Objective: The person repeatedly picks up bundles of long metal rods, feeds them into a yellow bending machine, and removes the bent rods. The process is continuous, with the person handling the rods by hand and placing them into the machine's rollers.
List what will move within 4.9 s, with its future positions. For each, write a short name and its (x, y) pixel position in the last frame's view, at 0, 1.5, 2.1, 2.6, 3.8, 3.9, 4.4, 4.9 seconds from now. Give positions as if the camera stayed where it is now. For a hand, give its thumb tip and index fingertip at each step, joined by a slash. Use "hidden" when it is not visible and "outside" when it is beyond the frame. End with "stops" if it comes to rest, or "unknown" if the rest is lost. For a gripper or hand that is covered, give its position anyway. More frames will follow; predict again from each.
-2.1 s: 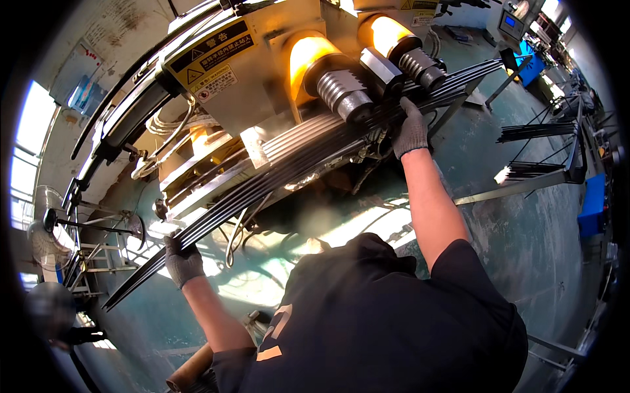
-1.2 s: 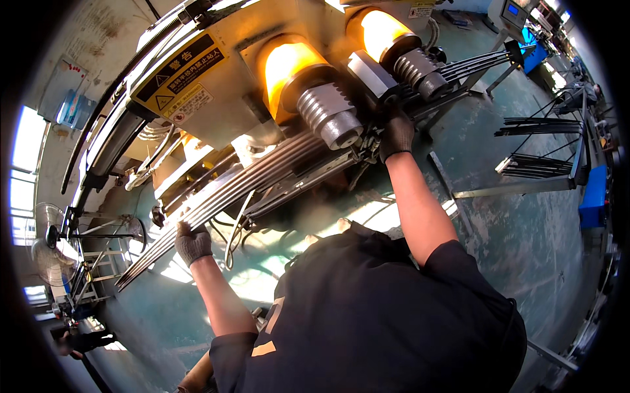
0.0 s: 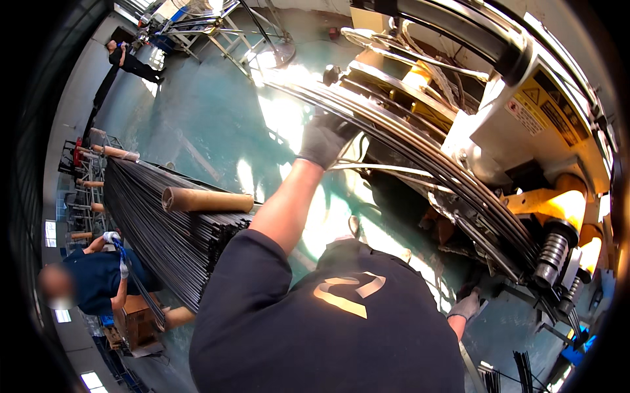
bundle of long black metal rods: (458, 182) (444, 163) (504, 227) (504, 227) (549, 252) (549, 251) (551, 269) (547, 286)
left hand: (322, 104)/(344, 104) (269, 72)/(281, 73) (351, 183)/(360, 188) (394, 196)/(395, 196) (435, 76)/(452, 85) (453, 33)/(460, 49) unknown
right hand: (477, 288)/(471, 286) (445, 291)/(439, 293) (457, 286)/(460, 282) (457, 305)/(451, 308) (554, 285)/(553, 273) (551, 275)/(552, 267) (551, 262)/(557, 256) (566, 271)/(557, 262)

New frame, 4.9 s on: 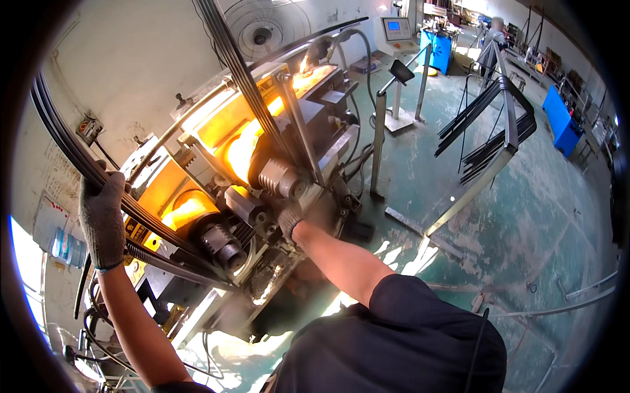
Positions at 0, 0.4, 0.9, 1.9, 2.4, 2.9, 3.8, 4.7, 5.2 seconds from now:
bundle of long black metal rods: (258, 236) (255, 232) (255, 232) (260, 232) (262, 231) (260, 228) (486, 227) (517, 127) hidden
left hand: (115, 175)/(108, 166) (117, 175)/(112, 169) (101, 151)/(99, 150) (92, 174)/(88, 165) (93, 178)/(88, 171) (97, 181)/(93, 178) (269, 326)/(265, 304) (396, 291)/(389, 291) outside
right hand: (263, 193)/(262, 203) (265, 192)/(262, 204) (265, 194)/(263, 205) (271, 201)/(272, 208) (271, 204)/(271, 208) (267, 201)/(274, 212) (483, 194)/(480, 203) (499, 120)/(499, 118) (372, 345)/(364, 338)

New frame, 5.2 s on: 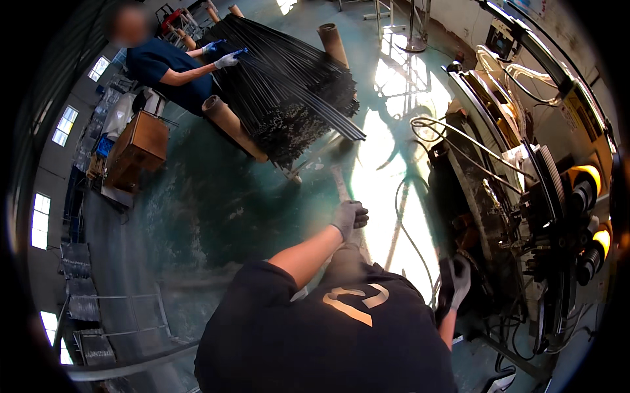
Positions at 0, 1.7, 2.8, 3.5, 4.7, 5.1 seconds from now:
bundle of long black metal rods: (285, 86) (556, 186) (564, 179) (563, 184) (560, 136) (530, 94)
left hand: (361, 204)/(361, 203) (507, 86)/(512, 89) (509, 104)/(512, 114) (507, 96)/(510, 101) (519, 103)/(521, 109) (440, 29)/(447, 37)
right hand: (446, 267)/(453, 264) (533, 286)/(535, 283) (571, 260)/(567, 259) (562, 259)/(560, 264) (510, 271)/(502, 267) (474, 278)/(467, 277)

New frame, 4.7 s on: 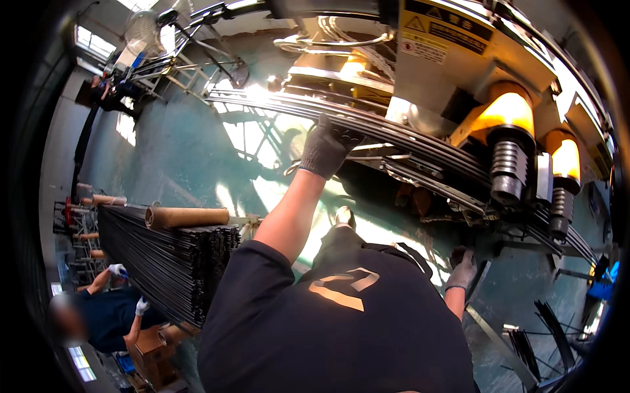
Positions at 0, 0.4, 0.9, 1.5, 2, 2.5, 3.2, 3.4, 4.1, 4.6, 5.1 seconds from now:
bundle of long black metal rods: (423, 149) (323, 114) (291, 104) (389, 124) (453, 159) (453, 159) (489, 180) (500, 184) (512, 193) (515, 204) (523, 207)
left hand: (340, 119)/(350, 115) (212, 104)/(225, 99) (211, 88)/(220, 84) (196, 104)/(211, 96) (314, 160)/(327, 166) (332, 162)/(337, 165) (309, 100)/(331, 92) (310, 96)/(330, 88) outside unknown
right hand: (472, 248)/(462, 248) (445, 269)/(437, 275) (415, 268)/(409, 272) (415, 253)/(410, 260) (449, 245)/(453, 239) (454, 261)/(449, 263) (536, 213)/(530, 202) (541, 206)/(534, 195) (504, 173)/(516, 166) (518, 177)/(523, 173) (530, 179)/(530, 178)

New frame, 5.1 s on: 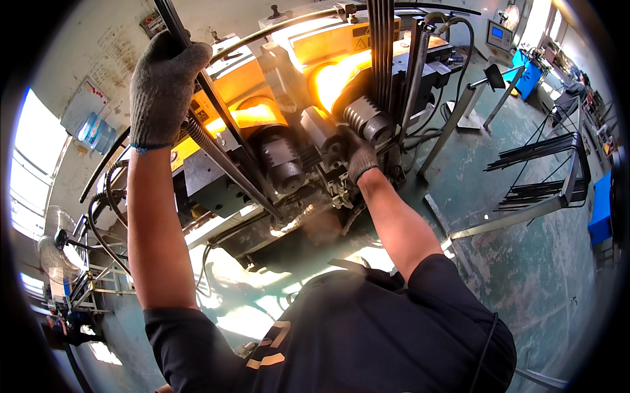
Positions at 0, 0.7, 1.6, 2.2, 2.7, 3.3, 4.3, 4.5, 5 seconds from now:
bundle of long black metal rods: (327, 165) (323, 162) (322, 161) (326, 160) (328, 162) (515, 230) hidden hidden hidden
left hand: (205, 47)/(198, 51) (190, 24)/(192, 19) (168, 45)/(169, 40) (167, 43)/(177, 35) (158, 52)/(159, 46) (312, 265)/(311, 243) (374, 331)/(367, 329) (327, 388)/(328, 385) outside
right hand: (338, 132)/(340, 131) (337, 129)/(336, 132) (336, 141)/(336, 143) (343, 138)/(337, 140) (331, 141)/(328, 145) (517, 210)/(511, 213) (487, 229)/(487, 225) (432, 276)/(432, 269) outside

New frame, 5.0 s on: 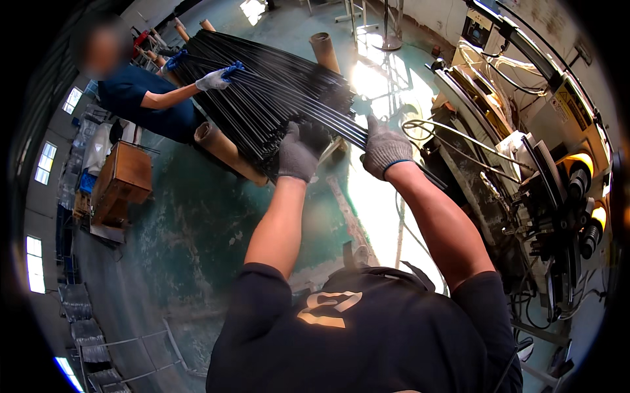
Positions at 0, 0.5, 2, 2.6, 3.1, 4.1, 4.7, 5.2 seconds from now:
bundle of long black metal rods: (295, 106) (372, 153) (554, 178) (557, 170) (550, 173) (543, 171) (518, 131) (505, 114)
left hand: (290, 123)/(308, 121) (319, 107)/(334, 107) (484, 77)/(488, 86) (508, 101)/(512, 107) (492, 84)/(495, 89) (516, 107)/(517, 110) (446, 41)/(455, 49) (427, 27)/(430, 32)
right hand: (367, 149)/(376, 126) (465, 252)/(465, 248) (572, 241)/(566, 247) (571, 239)/(566, 235) (564, 238)/(562, 239) (544, 254)/(540, 258) (502, 272)/(496, 271) (477, 246)/(471, 249)

